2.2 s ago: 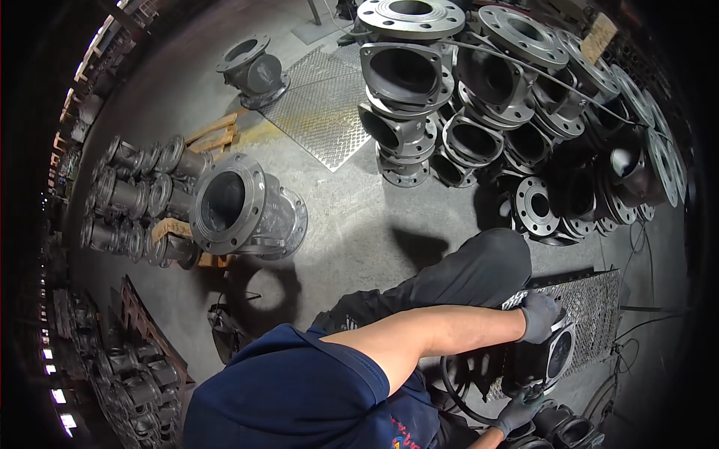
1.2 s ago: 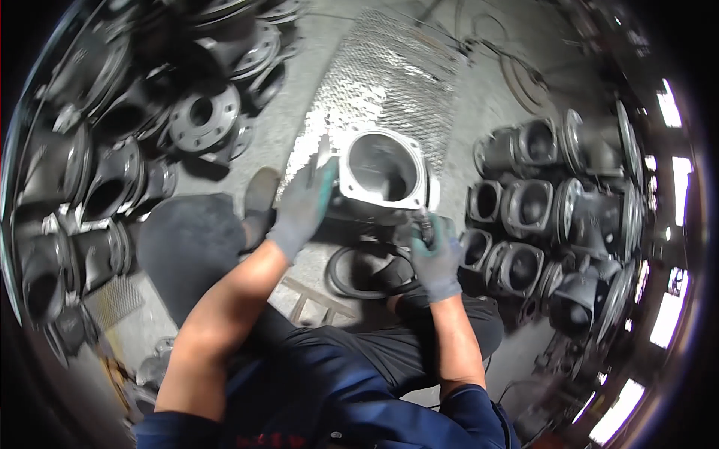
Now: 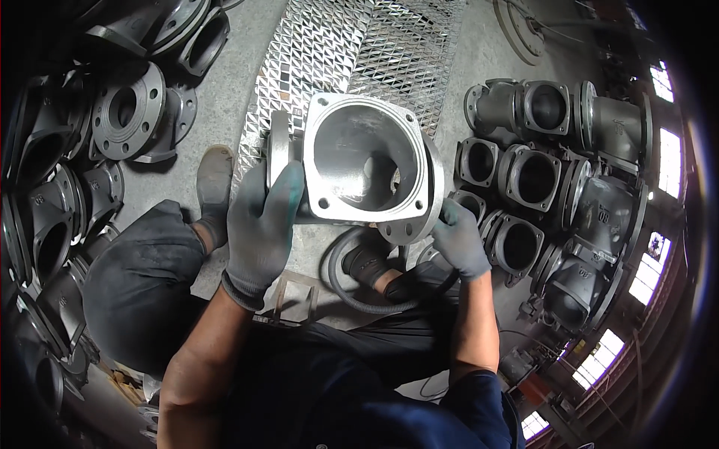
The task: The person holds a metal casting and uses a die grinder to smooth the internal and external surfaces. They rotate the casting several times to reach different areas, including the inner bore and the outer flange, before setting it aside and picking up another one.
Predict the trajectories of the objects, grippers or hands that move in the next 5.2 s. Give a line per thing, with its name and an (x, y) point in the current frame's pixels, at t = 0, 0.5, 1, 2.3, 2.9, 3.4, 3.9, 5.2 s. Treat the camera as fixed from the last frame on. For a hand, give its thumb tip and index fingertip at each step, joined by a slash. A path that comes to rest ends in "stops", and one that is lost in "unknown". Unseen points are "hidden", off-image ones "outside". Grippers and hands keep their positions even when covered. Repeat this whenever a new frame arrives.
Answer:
die grinder with black hose: (442, 213) hidden hidden (384, 173) hidden hidden hidden hidden
left hand: (291, 199)/(295, 170) (293, 203)/(282, 170) (292, 211)/(288, 173) (295, 201)/(290, 171) (284, 200)/(282, 177) (287, 201)/(287, 174) (284, 209)/(284, 178) (288, 213)/(275, 178)
right hand: (425, 214)/(423, 205) (422, 203)/(423, 184) (413, 204)/(418, 185) (404, 194)/(404, 176) stops

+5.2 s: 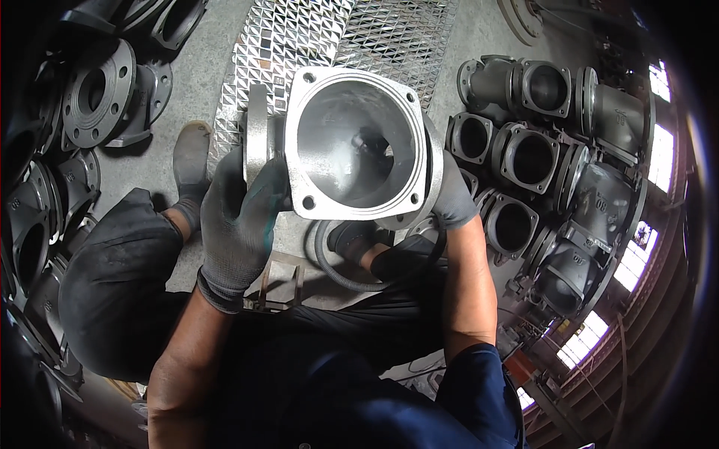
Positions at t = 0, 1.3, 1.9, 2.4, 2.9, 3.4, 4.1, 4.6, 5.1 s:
gray flanged metal valve casting: (345, 148) (346, 149) (330, 145) (316, 148) (352, 160) (329, 179) (322, 166) stops
die grinder with black hose: hidden hidden (445, 162) (445, 156) (431, 153) (417, 150) hidden hidden hidden
left hand: (271, 193)/(256, 155) (263, 187)/(265, 159) (243, 159)/(258, 146) (232, 167)/(258, 163) (301, 217)/(277, 167) (274, 258)/(243, 192) (263, 248)/(234, 181) (258, 243)/(231, 173) (255, 246)/(226, 171)
right hand: (397, 173)/(396, 156) (399, 170)/(397, 158) (453, 173)/(444, 173) (444, 173)/(439, 161) (385, 145)/(371, 143) (411, 166)/(405, 144) (350, 180)/(348, 159) (345, 186)/(344, 159) (350, 175)/(347, 156)

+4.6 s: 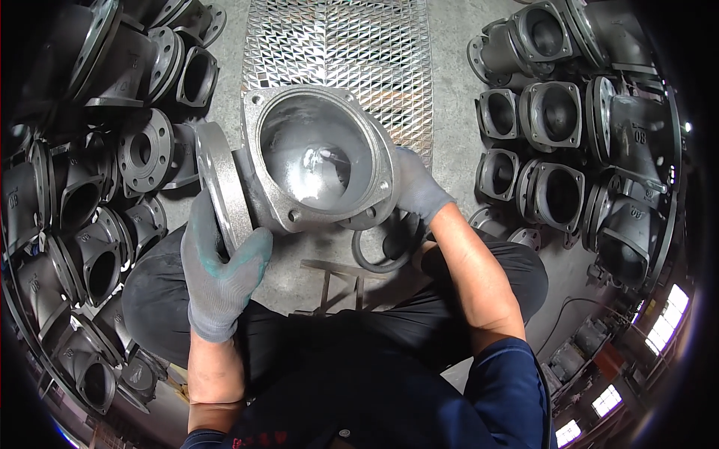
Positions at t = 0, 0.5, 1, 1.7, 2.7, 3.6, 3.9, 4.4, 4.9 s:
gray flanged metal valve casting: (301, 166) (299, 167) (296, 168) (314, 194) (331, 216) (330, 200) (331, 202) (330, 205) (322, 204)
die grinder with black hose: hidden hidden hidden (443, 148) (357, 290) (346, 270) (345, 268) (344, 268) (417, 274)
left hand: (256, 233)/(231, 185) (254, 235)/(227, 184) (242, 237)/(225, 187) (316, 277)/(268, 204) (338, 282)/(298, 252) (326, 274)/(292, 231) (329, 273)/(296, 230) (328, 275)/(294, 230) (332, 280)/(282, 229)
right hand: (362, 187)/(359, 162) (365, 175)/(361, 159) (376, 171)/(372, 156) (445, 166)/(437, 142) (364, 301)/(360, 269) (349, 290)/(350, 258) (350, 287)/(347, 252) (348, 284)/(346, 248) (428, 294)/(423, 264)

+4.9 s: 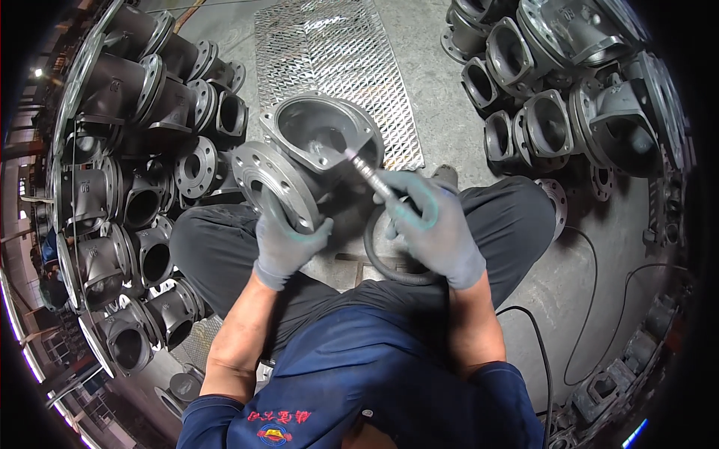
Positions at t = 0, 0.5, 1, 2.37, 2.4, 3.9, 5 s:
gray flanged metal valve casting: (306, 155) (298, 156) (297, 152) (278, 164) (277, 163) (281, 163) (296, 150)
die grinder with black hose: (376, 184) (385, 172) (371, 179) (316, 123) (315, 122) hidden (395, 149)
left hand: (327, 221)/(280, 175) (273, 155)/(269, 156) (283, 172)/(273, 159) (295, 221)/(260, 182) (295, 221)/(260, 184) (297, 228)/(266, 181) (310, 216)/(282, 172)
right hand: (392, 201)/(382, 177) (393, 190)/(389, 168) (376, 193)/(371, 165) (329, 122)/(333, 124) (328, 122)/(332, 124) (335, 125)/(339, 125) (396, 163)/(394, 140)

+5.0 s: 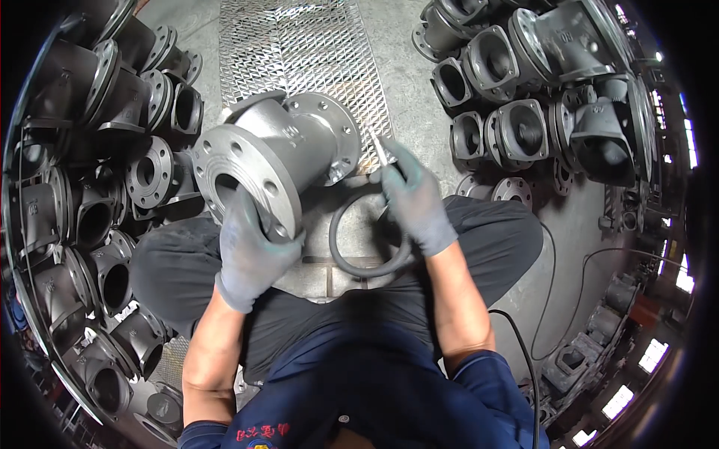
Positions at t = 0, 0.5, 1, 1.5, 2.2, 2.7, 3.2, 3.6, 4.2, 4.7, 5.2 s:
gray flanged metal valve casting: (279, 155) (283, 166) (279, 166) (275, 164) (267, 165) (273, 158) (268, 154) (267, 158) (269, 171) stops
die grinder with black hose: (383, 155) (348, 174) (348, 175) (332, 178) (315, 178) (334, 175) (313, 175) (339, 167) (277, 196) (276, 204) (275, 214)
left hand: (296, 230)/(263, 181) (288, 201)/(263, 181) (280, 192)/(254, 177) (251, 174)/(238, 161) (225, 169)/(232, 171) (286, 211)/(246, 173) (290, 219)/(240, 175) (284, 222)/(229, 162) (267, 224)/(235, 178) (263, 223)/(232, 185) (262, 225)/(231, 191)
right hand: (385, 170)/(380, 144) (358, 187)/(351, 158) (359, 189)/(352, 163) (340, 195)/(335, 162) (324, 203)/(324, 162) (336, 196)/(335, 167) (324, 197)/(322, 160) (345, 183)/(341, 149) (308, 209)/(283, 184) (304, 214)/(281, 199) (289, 227)/(269, 208)

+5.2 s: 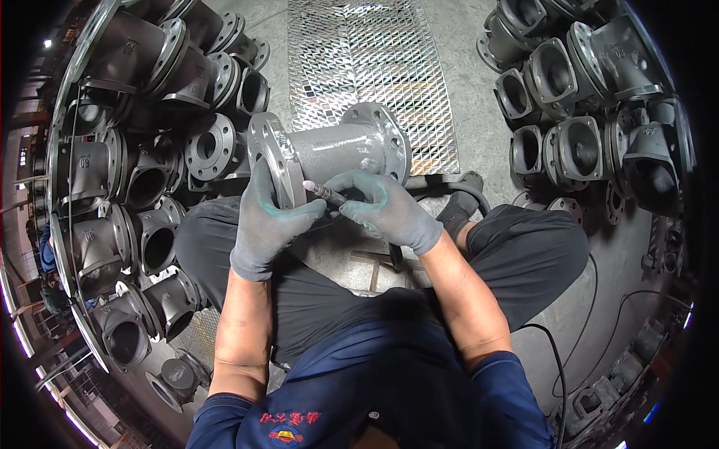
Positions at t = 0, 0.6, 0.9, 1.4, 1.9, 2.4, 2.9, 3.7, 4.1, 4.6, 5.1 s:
gray flanged metal valve casting: (329, 155) (334, 160) (337, 156) (329, 154) (322, 152) (327, 151) (338, 154) (333, 156) (317, 173) stops
die grinder with black hose: (334, 198) (383, 199) (389, 184) (430, 138) (423, 132) (417, 122) (437, 122) (432, 123) (439, 146) (411, 207) (410, 205)
left hand: (320, 205)/(293, 169) (332, 206)/(303, 154) (344, 202)/(313, 157) (353, 199)/(311, 156) (357, 200)/(311, 153) (352, 202)/(308, 150) (346, 218)/(301, 150) (323, 207)/(285, 151) (263, 153)/(277, 154) (270, 181)/(260, 150) (240, 173)/(261, 164)
right hand: (345, 212)/(328, 192) (393, 221)/(385, 193) (397, 205)/(393, 171) (438, 151)/(427, 130) (446, 131)/(433, 128) (441, 120)/(422, 121) (461, 126)/(434, 116) (447, 136)/(426, 124) (448, 164)/(439, 138) (399, 214)/(401, 233) (392, 218)/(388, 213)

